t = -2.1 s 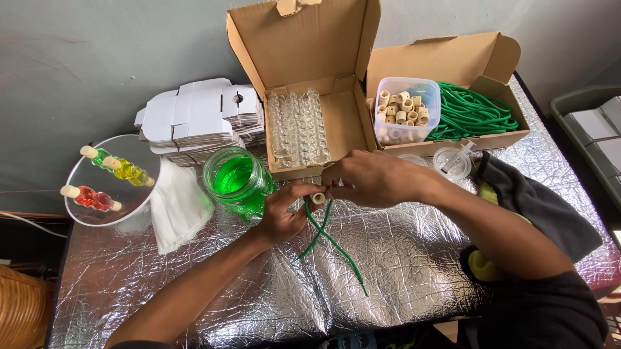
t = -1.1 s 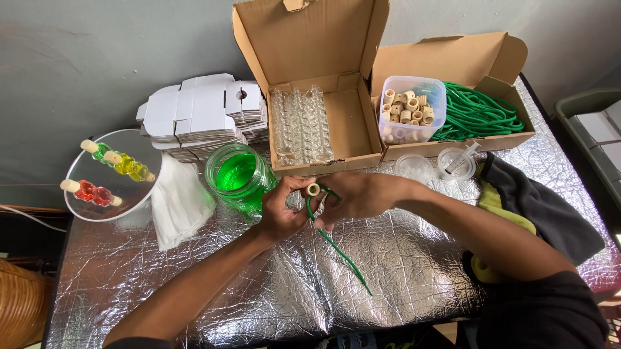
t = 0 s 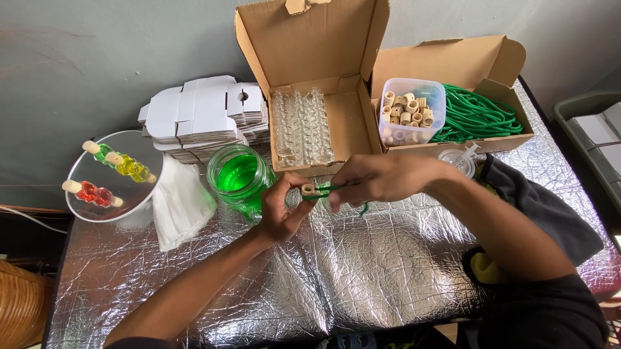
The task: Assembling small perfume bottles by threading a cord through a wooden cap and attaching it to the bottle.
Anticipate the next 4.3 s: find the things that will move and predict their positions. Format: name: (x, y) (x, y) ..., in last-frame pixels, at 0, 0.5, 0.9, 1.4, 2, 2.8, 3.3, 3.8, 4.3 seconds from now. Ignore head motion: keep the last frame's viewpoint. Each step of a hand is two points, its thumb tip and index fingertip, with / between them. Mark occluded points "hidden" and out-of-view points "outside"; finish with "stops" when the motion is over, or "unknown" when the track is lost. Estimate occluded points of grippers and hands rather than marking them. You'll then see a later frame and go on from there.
wooden bottle cap: (309, 191) (324, 219) (329, 220) (327, 222) (329, 223) stops
green cord: (328, 192) (354, 202) (327, 213) (323, 209) (324, 212) (326, 226) stops
left hand: (312, 197)/(309, 189) (319, 227)/(330, 210) (330, 204)/(332, 191) (328, 201)/(337, 200) (326, 203)/(333, 206) (327, 207)/(336, 204) (326, 206)/(330, 201) (328, 200)/(330, 206) (328, 202)/(328, 209)
right hand: (335, 199)/(344, 217) (386, 184)/(379, 198) (336, 199)/(334, 204) (335, 190)/(328, 192) (337, 191)/(331, 186) (327, 191)/(330, 191) (322, 200)/(323, 201) stops

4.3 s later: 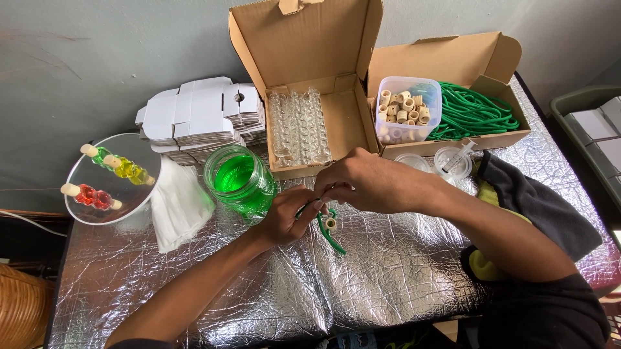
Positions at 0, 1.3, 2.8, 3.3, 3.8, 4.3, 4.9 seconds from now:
right hand: (322, 198)/(317, 200) (362, 123)/(357, 124) (389, 120)/(401, 132) (390, 132)/(389, 130) (395, 135)/(390, 135) (399, 135)/(396, 136) (351, 169)/(331, 161)

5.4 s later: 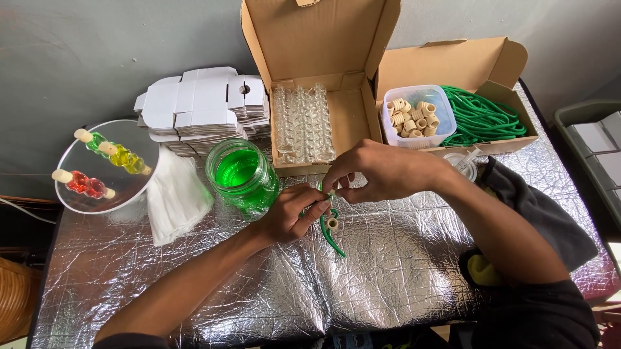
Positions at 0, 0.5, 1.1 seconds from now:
right hand: (340, 196)/(324, 191) (341, 200)/(330, 198) (340, 197)/(337, 197)

